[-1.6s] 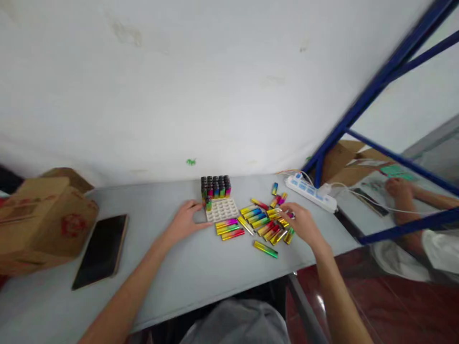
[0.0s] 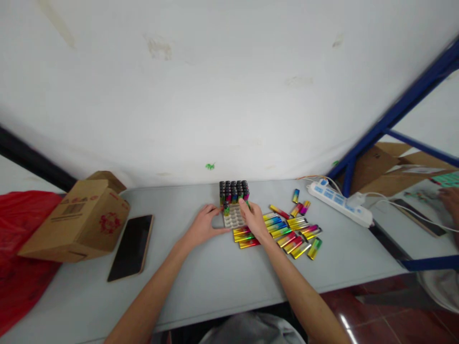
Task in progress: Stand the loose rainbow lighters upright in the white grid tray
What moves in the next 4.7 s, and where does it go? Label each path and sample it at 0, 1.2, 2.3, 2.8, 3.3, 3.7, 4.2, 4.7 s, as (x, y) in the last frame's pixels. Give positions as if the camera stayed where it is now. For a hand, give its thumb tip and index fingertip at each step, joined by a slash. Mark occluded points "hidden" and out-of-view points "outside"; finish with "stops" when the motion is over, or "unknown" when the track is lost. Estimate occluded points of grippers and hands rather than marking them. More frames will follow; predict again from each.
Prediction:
green and gold lighter: hidden (241, 207) (227, 212) stops
red and gold lighter: (280, 211) (280, 211) (282, 209) (285, 197) (256, 201) (253, 208) (251, 211) (241, 213)

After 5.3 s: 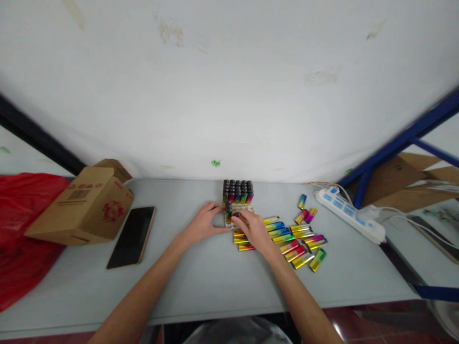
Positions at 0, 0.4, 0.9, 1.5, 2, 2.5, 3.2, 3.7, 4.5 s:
gold lighter: hidden hidden hidden (294, 224) (292, 209) (249, 215) (247, 218) (246, 216) (234, 220)
right hand: (232, 216)/(232, 220) (225, 221)/(227, 220) (275, 214)/(275, 218) (300, 226)/(298, 225) (296, 194)/(289, 198) (247, 201)/(248, 224) (246, 205)/(249, 226) (245, 206)/(240, 221) (231, 221)/(232, 220)

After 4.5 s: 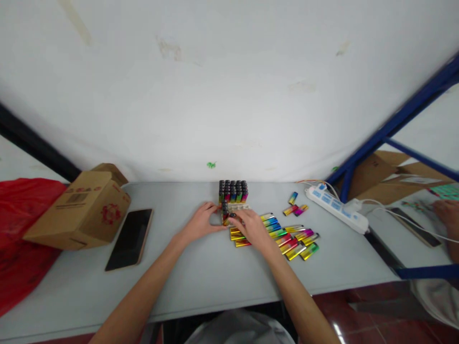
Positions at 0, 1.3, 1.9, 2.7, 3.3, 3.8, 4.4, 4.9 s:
magenta and gold lighter: (304, 234) (304, 234) (305, 218) (266, 189) (249, 203) (251, 208) (249, 209) (241, 205)
right hand: (227, 219)/(228, 218) (311, 231)/(306, 222) (311, 222)/(310, 221) (268, 182)/(266, 182) (241, 198)/(244, 211) (242, 204)/(247, 215) (241, 206)/(243, 214) (236, 206)/(240, 214)

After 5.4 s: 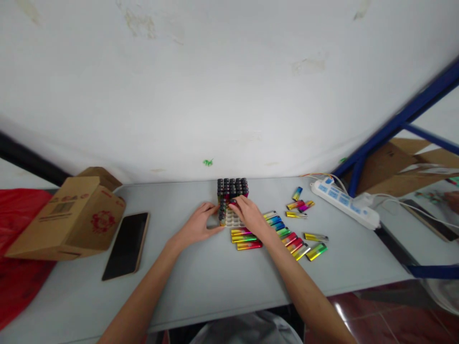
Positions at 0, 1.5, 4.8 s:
right hand: (229, 205)/(229, 205) (236, 199)/(236, 202) (296, 217)/(292, 218)

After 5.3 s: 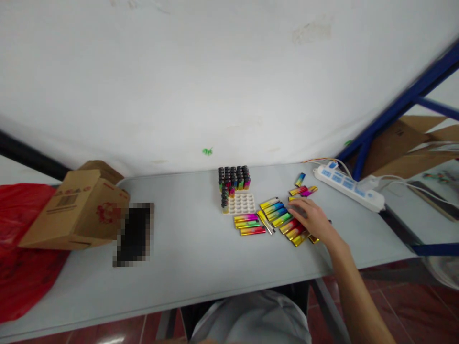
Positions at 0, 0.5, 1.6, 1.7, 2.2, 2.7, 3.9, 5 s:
blue and gold lighter: (273, 207) (273, 208) (254, 185) (253, 188) (251, 195) (248, 193) (229, 194) (229, 194)
right hand: (289, 208)/(286, 207) (280, 206)/(275, 203) (246, 180)/(251, 193) (242, 185)/(251, 199) (242, 191)/(248, 203) (241, 192)/(244, 199) (270, 191)/(270, 195) (249, 179)/(251, 190)

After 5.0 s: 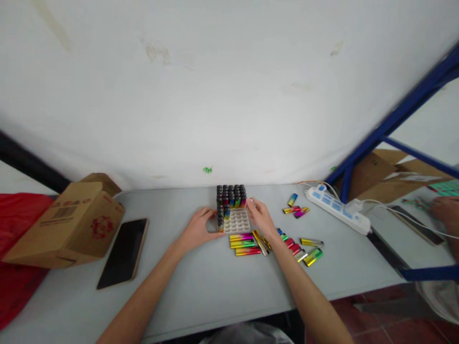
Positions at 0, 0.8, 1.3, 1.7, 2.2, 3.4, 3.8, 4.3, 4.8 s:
yellow-gold lighter: (250, 207) (250, 211) (246, 212) (235, 218) (228, 217) stops
purple and gold lighter: (292, 210) (292, 210) (292, 210) (292, 210) (292, 210) (303, 218) (295, 208) (253, 207) (254, 216)
right hand: (246, 197)/(247, 209) (243, 209)/(251, 222) (239, 209)/(241, 217) (235, 213)/(237, 220) (225, 218)/(226, 218) (303, 220)/(297, 215) (296, 204)/(289, 205) (251, 199)/(251, 214) (251, 204)/(255, 223)

